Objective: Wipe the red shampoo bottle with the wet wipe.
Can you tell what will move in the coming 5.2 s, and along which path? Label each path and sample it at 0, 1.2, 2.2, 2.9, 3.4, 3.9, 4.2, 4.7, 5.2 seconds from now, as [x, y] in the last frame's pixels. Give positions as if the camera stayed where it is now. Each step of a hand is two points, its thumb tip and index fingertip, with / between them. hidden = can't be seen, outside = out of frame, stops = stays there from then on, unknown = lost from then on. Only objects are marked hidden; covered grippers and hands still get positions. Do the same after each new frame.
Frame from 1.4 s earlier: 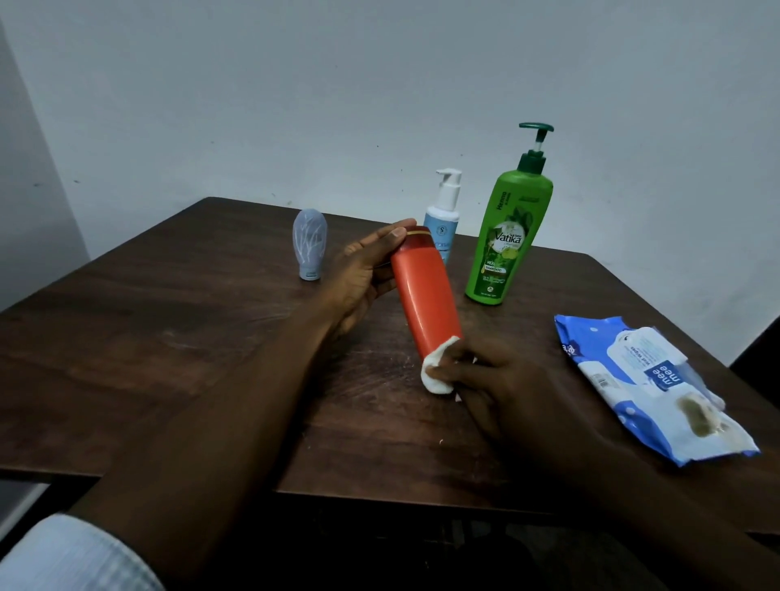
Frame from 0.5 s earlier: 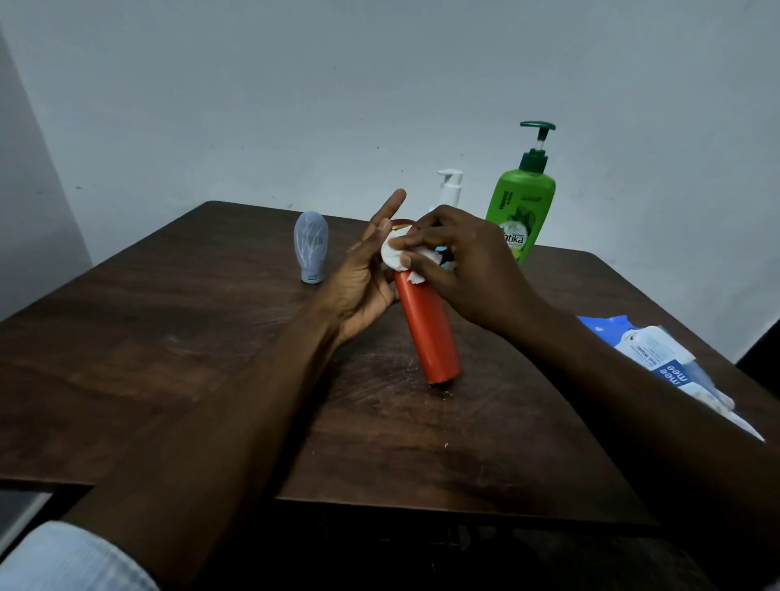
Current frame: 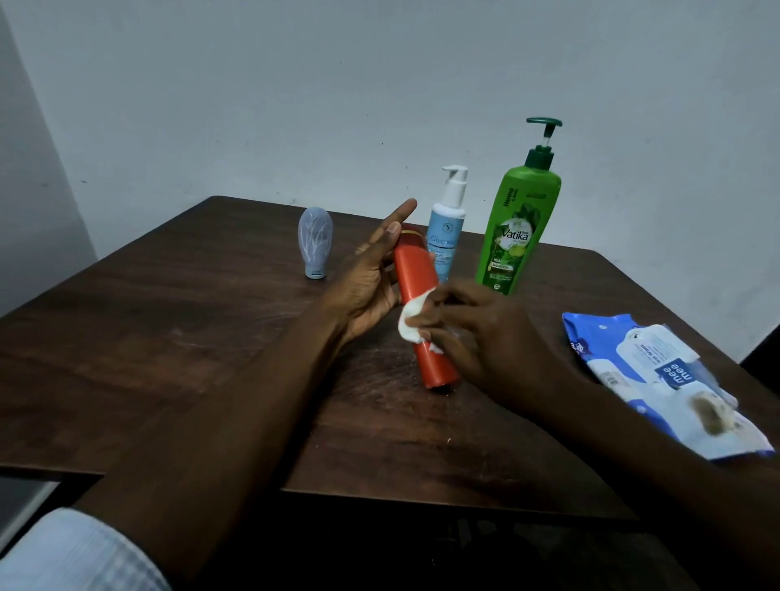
red shampoo bottle: [423, 307] [414, 309] [424, 309] [435, 325] [418, 308] [425, 272] [418, 262] [414, 264] [415, 257]
white wet wipe: [414, 317] [397, 252] [436, 368] [431, 265] [451, 317] [470, 249] [460, 240] [456, 271] [458, 234]
left hand: [403, 227]/[415, 206] [405, 237]/[413, 213] [414, 228]/[427, 228] [422, 260]/[434, 239] [393, 250]/[407, 241] [413, 241]/[421, 252] [405, 236]/[409, 245] stops
right hand: [429, 331]/[414, 315] [402, 252]/[394, 241] [438, 384]/[427, 366] [436, 271]/[433, 257] [454, 329]/[451, 309] [480, 261]/[483, 232] [470, 231]/[475, 216] [446, 294]/[456, 267] [463, 238]/[470, 223]

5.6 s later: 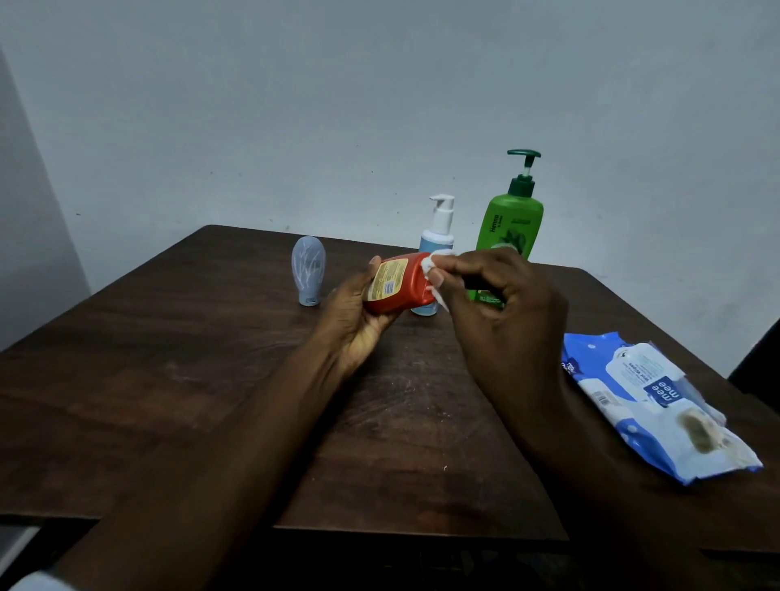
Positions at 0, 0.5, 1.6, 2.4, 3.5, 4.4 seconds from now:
red shampoo bottle: [397, 284] [402, 292] [401, 292] [414, 316] [428, 318] [440, 320]
white wet wipe: [434, 268] [436, 299] [432, 294] [440, 348] [416, 301] [429, 264]
left hand: [385, 264]/[390, 270] [387, 269]/[391, 275] [391, 266]/[396, 275] [377, 250]/[388, 245] [409, 281]/[416, 239] [438, 320]/[437, 259]
right hand: [442, 271]/[444, 256] [451, 317]/[439, 299] [445, 322]/[439, 288] [447, 359]/[441, 334] [436, 325]/[427, 289] [444, 279]/[437, 258]

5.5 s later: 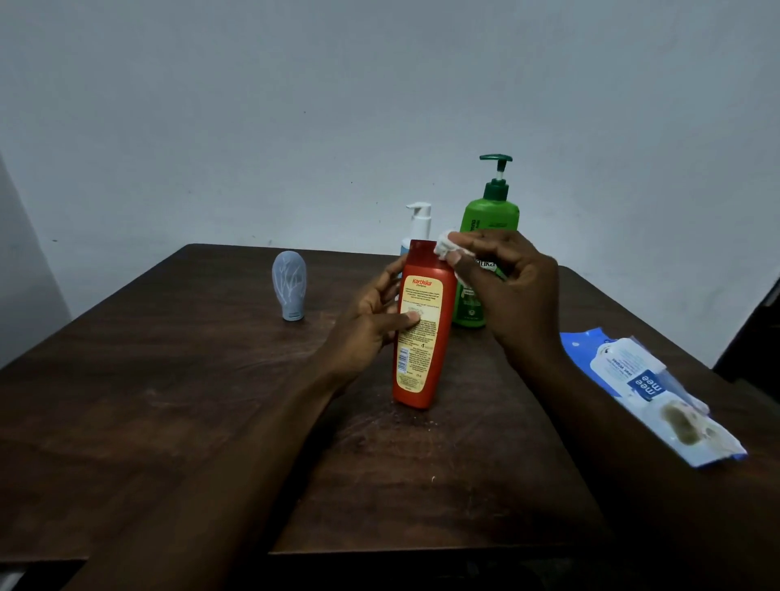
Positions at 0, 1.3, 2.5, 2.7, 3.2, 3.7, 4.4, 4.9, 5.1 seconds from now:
red shampoo bottle: [423, 325] [422, 339] [407, 338] [406, 342] [407, 345] [407, 349] [400, 340] stops
white wet wipe: [448, 249] [430, 256] [434, 251] [399, 247] [428, 265] [425, 255] [388, 261] [420, 269] [396, 272]
left hand: [410, 320]/[405, 263] [404, 325]/[426, 289] [390, 273]/[424, 274] [395, 276]/[430, 275] unknown
right hand: [455, 254]/[459, 234] [441, 258]/[438, 243] [435, 236]/[426, 242] [409, 235]/[398, 241] [436, 253]/[423, 254] [435, 250]/[421, 241] [408, 278]/[398, 257] [433, 270]/[429, 254] [414, 268]/[406, 252]

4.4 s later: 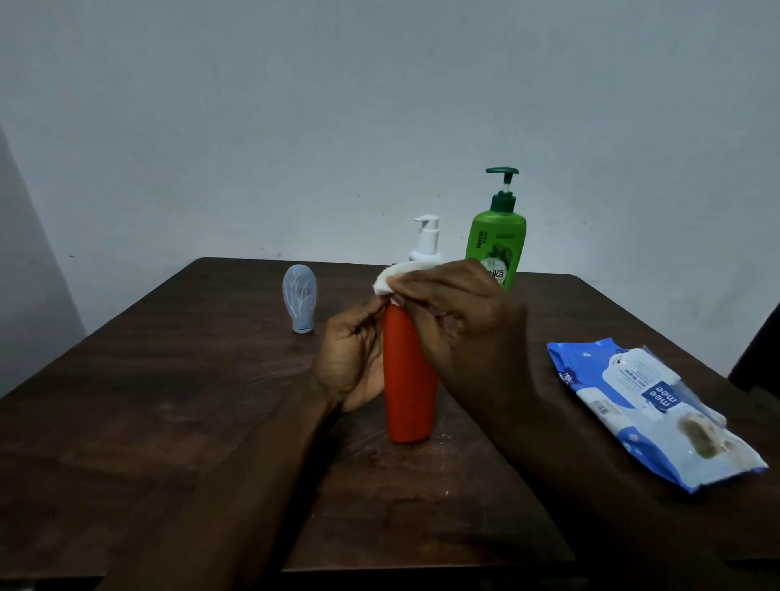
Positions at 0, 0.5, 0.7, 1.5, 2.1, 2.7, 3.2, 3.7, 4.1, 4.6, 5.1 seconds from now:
red shampoo bottle: [408, 356] [410, 355] [409, 356] [410, 356] [406, 355] [406, 364] [408, 356] [407, 359] [407, 357] [395, 353] [397, 344]
white wet wipe: [395, 278] [427, 285] [404, 288] [447, 293] [414, 284] [392, 345] [394, 422] [411, 296] [424, 415] [388, 330] [406, 293]
left hand: [399, 296]/[436, 293] [387, 291]/[433, 287] [392, 291]/[430, 288] [398, 291]/[439, 290] [387, 288]/[434, 289] [386, 292]/[441, 308] [384, 292]/[439, 303] [380, 289]/[434, 298] [384, 290]/[439, 303] [392, 286]/[418, 290] [384, 284]/[402, 276]
right hand: [415, 294]/[405, 274] [440, 286]/[435, 270] [421, 284]/[413, 269] [465, 283]/[449, 276] [423, 296]/[422, 268] [412, 361]/[392, 340] [404, 433]/[386, 417] [428, 300]/[414, 283] [435, 420]/[419, 410] [405, 332]/[394, 317] [421, 289]/[411, 274]

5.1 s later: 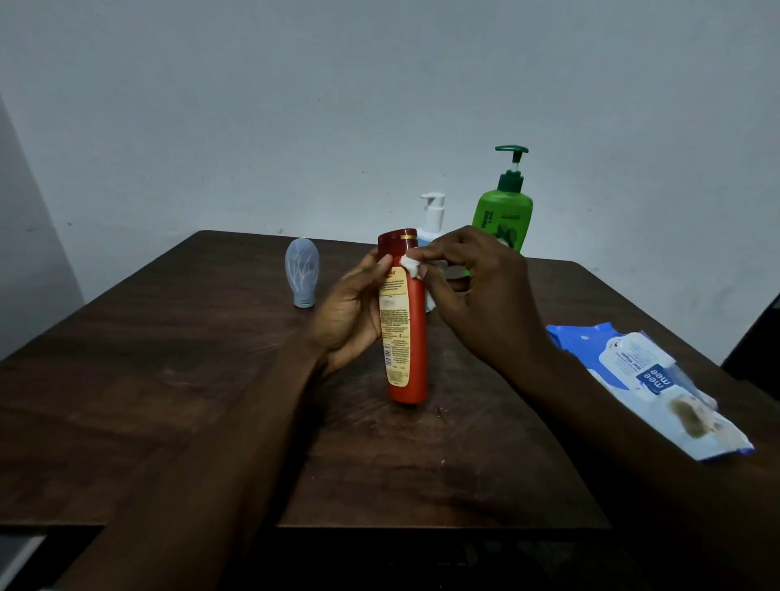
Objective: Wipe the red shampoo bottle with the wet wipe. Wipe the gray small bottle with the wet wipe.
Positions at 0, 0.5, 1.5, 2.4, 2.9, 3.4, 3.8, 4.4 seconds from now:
red shampoo bottle: [402, 317] [414, 321] [406, 320] [398, 277] [371, 259] [368, 252] stops
white wet wipe: [413, 266] [429, 358] [389, 334] [426, 299] [422, 319] [413, 320] stops
left hand: [391, 256]/[408, 252] [382, 257]/[409, 258] [390, 260]/[414, 257] [376, 237]/[384, 208] [353, 224]/[360, 197] [347, 218]/[358, 194] [304, 218]/[311, 186] [314, 284]/[298, 265]
right hand: [428, 263]/[419, 247] [439, 369]/[428, 346] [398, 344]/[392, 329] [421, 294]/[420, 286] [421, 314]/[417, 302] [415, 317]/[410, 308] stops

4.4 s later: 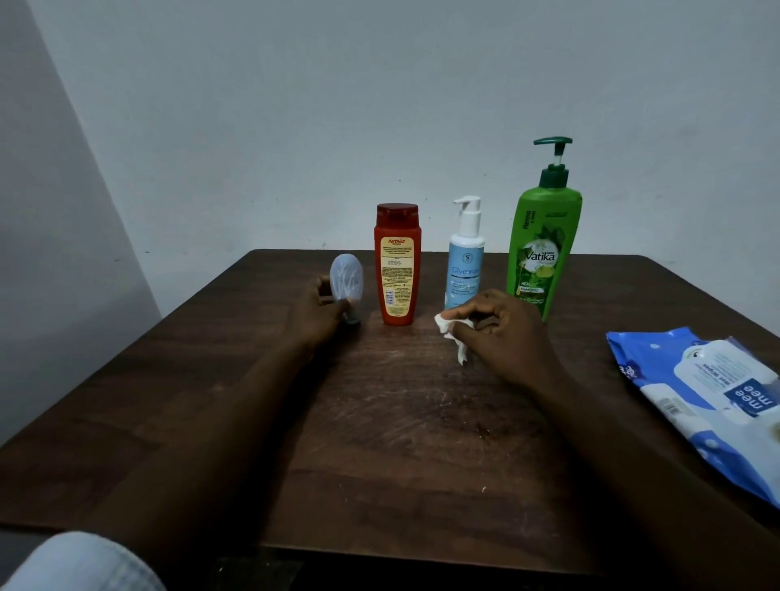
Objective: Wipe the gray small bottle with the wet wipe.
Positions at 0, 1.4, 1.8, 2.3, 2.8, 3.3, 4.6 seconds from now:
white wet wipe: [453, 329] [455, 291] [425, 328] [463, 274] [434, 322] [448, 312] [419, 325]
small gray bottle: [347, 286] [450, 318] [432, 308] [464, 325] [446, 313] [450, 315] [421, 297]
left hand: [353, 296]/[338, 278] [437, 307]/[469, 298] [419, 297]/[448, 295] [455, 312]/[477, 309] [403, 280]/[471, 297] [436, 292]/[468, 289] [413, 284]/[428, 275]
right hand: [453, 325]/[450, 312] [469, 306]/[458, 282] [446, 335]/[425, 317] [484, 277]/[481, 259] [450, 335]/[434, 329] [463, 311]/[454, 291] [436, 335]/[429, 313]

